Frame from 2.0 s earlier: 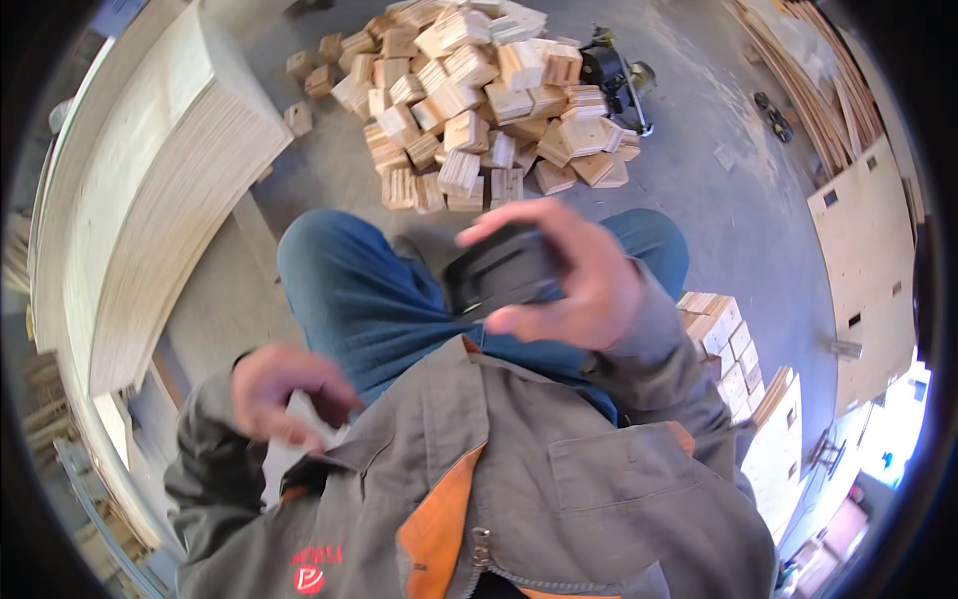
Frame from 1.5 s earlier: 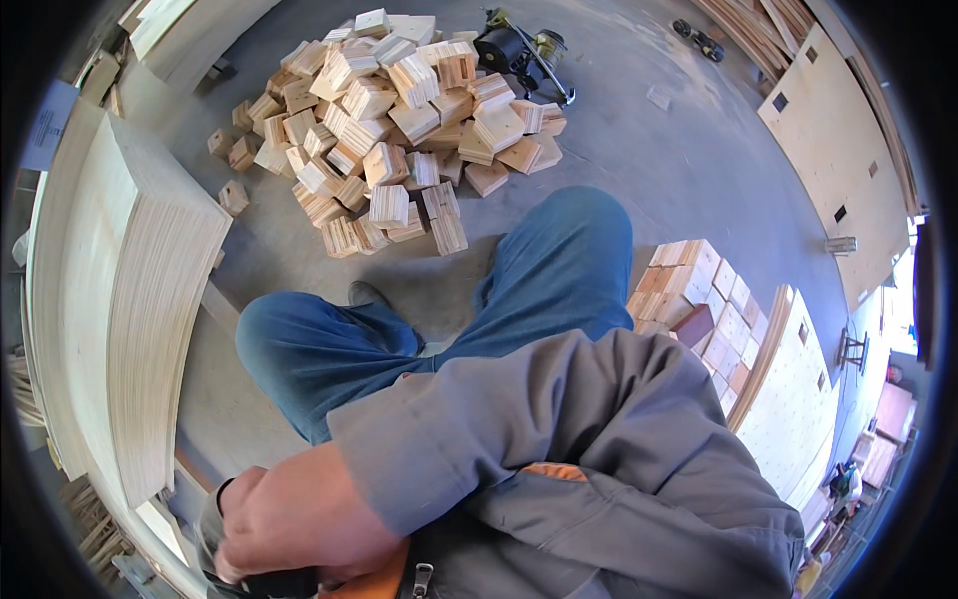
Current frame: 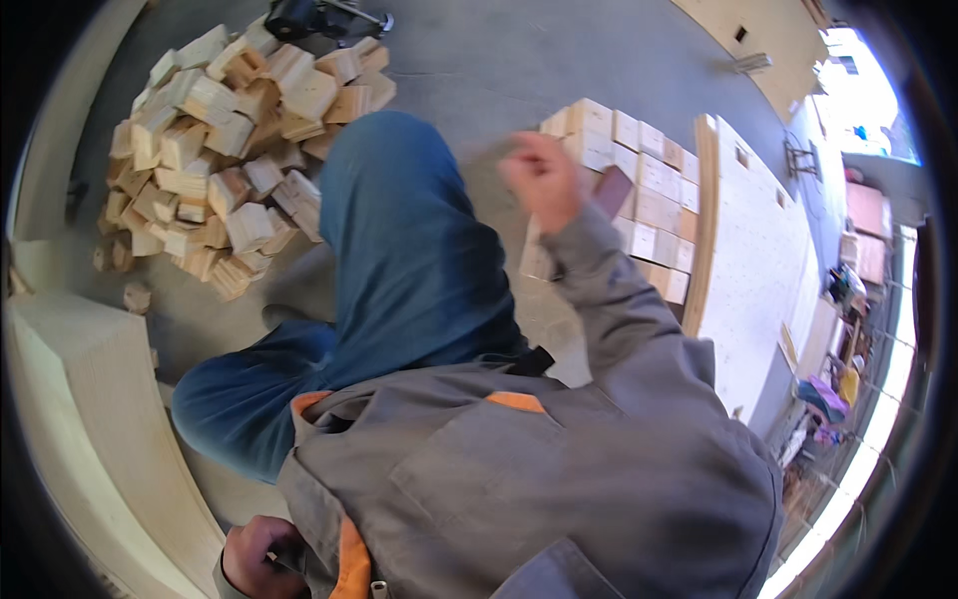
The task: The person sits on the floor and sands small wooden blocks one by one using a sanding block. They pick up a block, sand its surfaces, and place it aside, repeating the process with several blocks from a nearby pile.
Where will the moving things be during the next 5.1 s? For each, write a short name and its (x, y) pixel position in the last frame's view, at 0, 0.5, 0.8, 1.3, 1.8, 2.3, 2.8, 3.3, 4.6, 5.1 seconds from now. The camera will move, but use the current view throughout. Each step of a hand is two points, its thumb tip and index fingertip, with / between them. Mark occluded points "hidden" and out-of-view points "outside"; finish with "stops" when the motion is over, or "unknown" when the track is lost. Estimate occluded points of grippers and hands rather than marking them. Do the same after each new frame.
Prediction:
reddish-brown sanding block: (609, 192) (609, 192) (615, 188) (612, 186) (595, 154) (506, 86) (313, 107) (219, 143) (323, 167) (254, 273)
layered wooden block: (250, 226) (250, 226) (250, 226) (250, 226) (250, 226) (250, 226) (250, 226) (250, 226) (239, 210) (240, 258)
left hand: (317, 560)/(298, 535) outside outside/(345, 589) outside outside (214, 500)/(180, 453) (292, 427)/(261, 358) (259, 256)/(215, 259) (220, 239)/(236, 217) (218, 294)/(239, 253)
right hand: (507, 165)/(515, 140) (619, 202)/(643, 215) (603, 189)/(635, 207) (600, 188)/(620, 196) (585, 152)/(613, 148) (527, 77)/(546, 58) (361, 97)/(374, 57) (326, 129)/(339, 93) (362, 164)/(382, 113) (280, 269)/(273, 189)

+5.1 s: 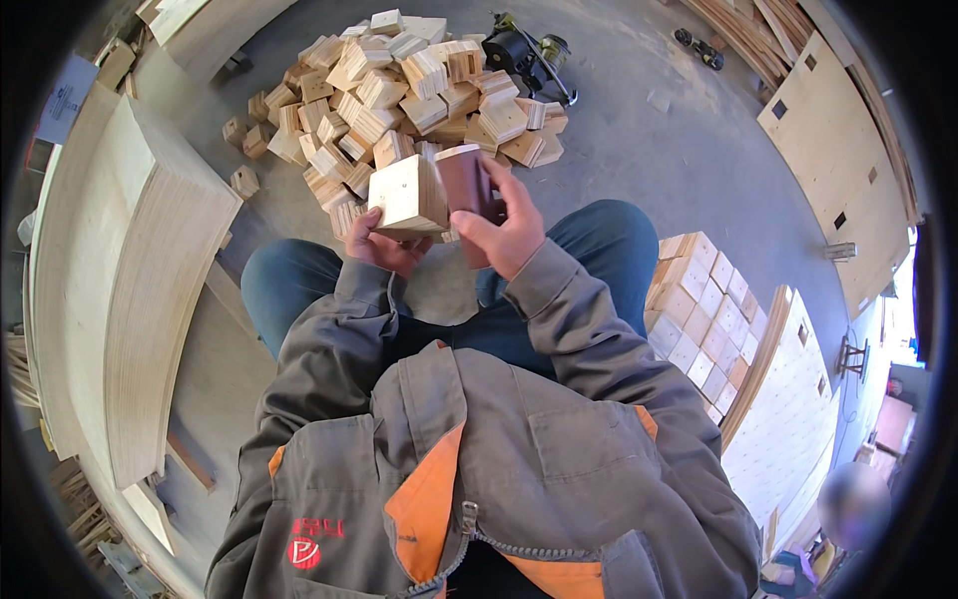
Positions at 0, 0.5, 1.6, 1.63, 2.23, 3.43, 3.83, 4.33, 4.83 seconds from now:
reddish-brown sanding block: (467, 198) (424, 203) (408, 196) (408, 194) (403, 199) (411, 203) (442, 158) (452, 150) (440, 182)
layered wooden block: (407, 198) (399, 193) (403, 189) (401, 188) (403, 187) (409, 189) (427, 203) (426, 197) (418, 197)
left hand: (375, 209)/(401, 196) (375, 191)/(418, 175) (386, 192)/(420, 182) stops
right hand: (461, 217)/(486, 161) (421, 243)/(440, 180) (415, 225)/(414, 180) (414, 222)/(414, 177) (412, 231)/(410, 186) (419, 239)/(417, 190) (440, 181)/(453, 143) (450, 171)/(463, 134) (443, 215)/(449, 170)

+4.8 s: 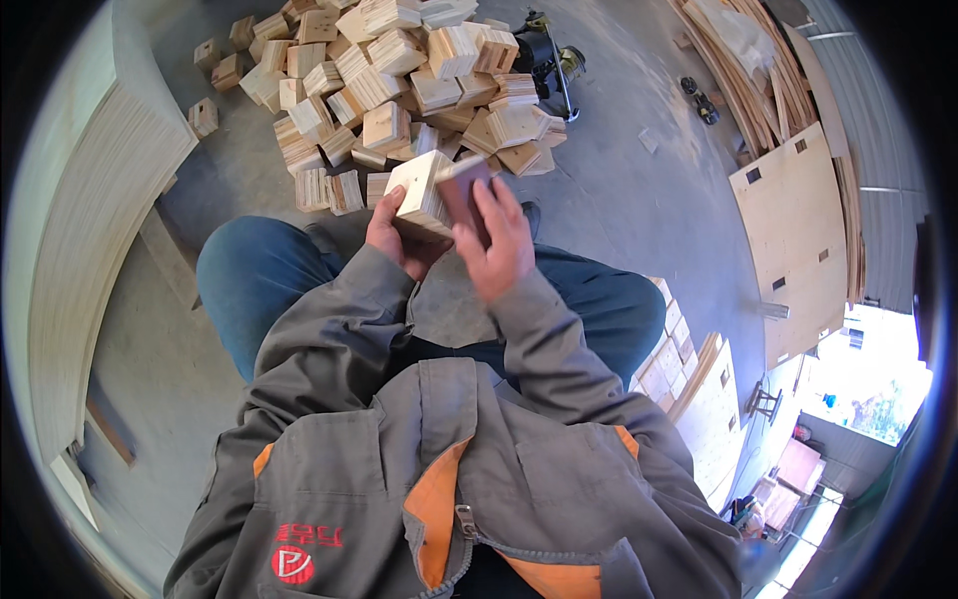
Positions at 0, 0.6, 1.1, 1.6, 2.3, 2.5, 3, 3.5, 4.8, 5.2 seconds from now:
reddish-brown sanding block: (467, 196) (451, 213) (447, 232) (483, 192) (463, 203) (440, 222) (443, 230) (488, 180) (493, 186) (467, 177)
layered wooden block: (421, 195) (414, 188) (416, 191) (431, 209) (424, 201) (418, 188) (418, 191) (439, 210) (439, 210) (430, 206)
left hand: (398, 188)/(428, 184) (390, 187)/(425, 180) (389, 189)/(425, 183) (409, 201)/(435, 199) (403, 194)/(435, 191) (396, 191)/(433, 187) (392, 191)/(429, 187) (414, 200)/(438, 198) stops
right hand: (460, 232)/(482, 186) (449, 253)/(464, 203) (445, 273)/(464, 220) (471, 219)/(499, 179) (457, 242)/(480, 193) (442, 262)/(458, 209) (439, 274)/(460, 218) (476, 205)/(502, 167) (480, 215)/(510, 175) (460, 208)/(483, 164)

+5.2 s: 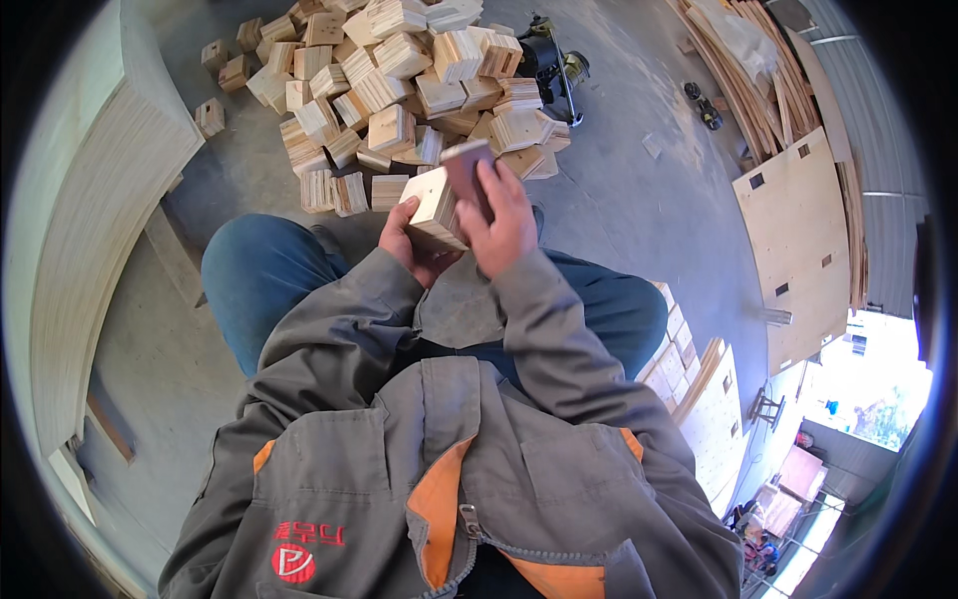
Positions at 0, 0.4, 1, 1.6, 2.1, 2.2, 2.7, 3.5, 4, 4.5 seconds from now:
reddish-brown sanding block: (470, 180) (444, 247) (446, 230) (466, 201) (488, 162) (510, 169) (512, 217) (475, 231) (457, 226) (478, 176)
left hand: (412, 200)/(438, 199) (397, 196)/(435, 189) (394, 201)/(427, 192) (401, 203)/(432, 198) (413, 203)/(442, 199) (414, 200)/(454, 190) (424, 196)/(450, 193) (397, 188)/(426, 186) (394, 191)/(426, 189) (406, 200)/(428, 198)
right hand: (464, 210)/(486, 167) (444, 292)/(456, 239) (444, 272)/(457, 218) (461, 237)/(480, 190) (480, 185)/(504, 145) (503, 180)/(521, 157) (522, 217)/(517, 193) (469, 266)/(491, 218) (450, 270)/(472, 218) (475, 195)/(495, 166)

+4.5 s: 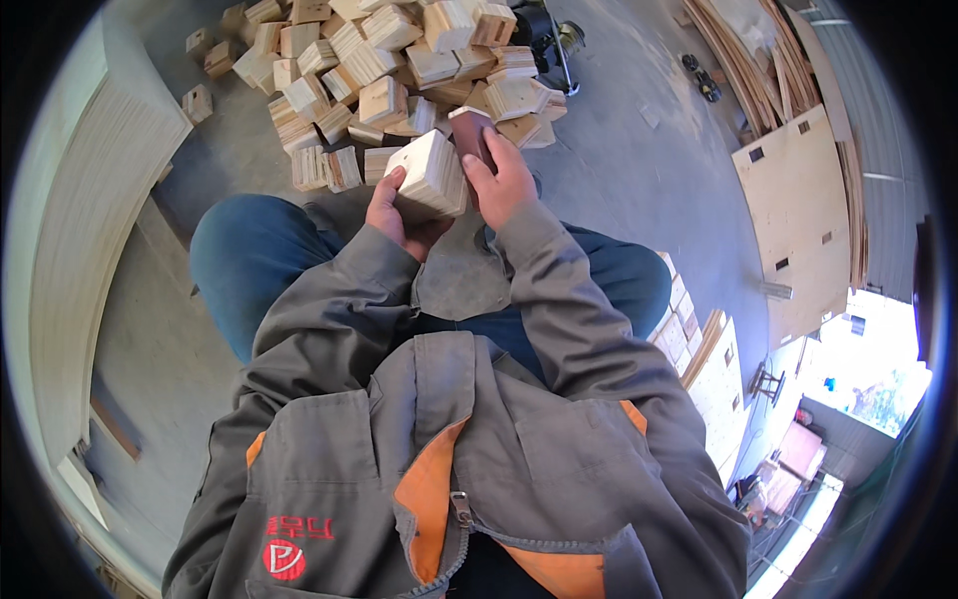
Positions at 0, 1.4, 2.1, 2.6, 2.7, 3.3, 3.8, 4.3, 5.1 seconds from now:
reddish-brown sanding block: (473, 142) (470, 202) (468, 217) (466, 214) (471, 221) (473, 222) (468, 207) (491, 158) (461, 211)
layered wooden block: (427, 175) (412, 159) (408, 162) (407, 165) (408, 164) (412, 167) (410, 166) (429, 176) (406, 164)
left hand: (399, 169)/(421, 167) (392, 163)/(408, 153) (389, 166)/(406, 156) (387, 168)/(409, 158) (389, 170)/(408, 160) (396, 171)/(412, 159) (392, 172)/(409, 162) (407, 178)/(430, 162) (380, 168)/(401, 154)
right hand: (470, 161)/(490, 132) (468, 223)/(487, 180) (465, 234)/(487, 190) (465, 233)/(484, 192) (468, 236)/(487, 194) (469, 239)/(490, 197) (463, 225)/(485, 186) (482, 179)/(508, 147) (455, 244)/(479, 195)

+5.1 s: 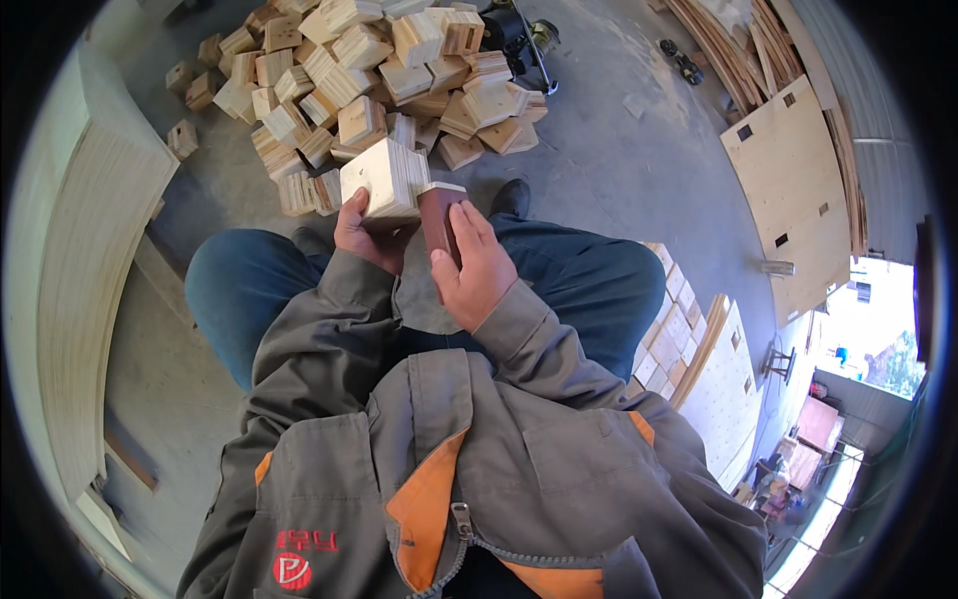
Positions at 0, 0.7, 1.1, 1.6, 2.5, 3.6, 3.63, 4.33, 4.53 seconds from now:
reddish-brown sanding block: (442, 225) (452, 186) (437, 209) (497, 153) (468, 147) (448, 150) (455, 144) (459, 142) (420, 202)
layered wooden block: (385, 183) (394, 183) (381, 182) (416, 186) (423, 196) (415, 194) (420, 195) (419, 199) (396, 186)
left hand: (359, 190)/(380, 173) (373, 191)/(394, 173) (358, 193)/(379, 174) (378, 192)/(415, 167) (395, 196)/(425, 184) (386, 193)/(419, 183) (388, 194)/(420, 183) (388, 194)/(421, 183) (373, 191)/(410, 181)
right hand: (439, 258)/(458, 207) (448, 217)/(469, 176) (434, 238)/(455, 194) (495, 156)/(519, 132) (470, 166)/(484, 136) (451, 183)/(460, 141) (455, 177)/(465, 138) (459, 167)/(470, 132) (436, 241)/(437, 192)

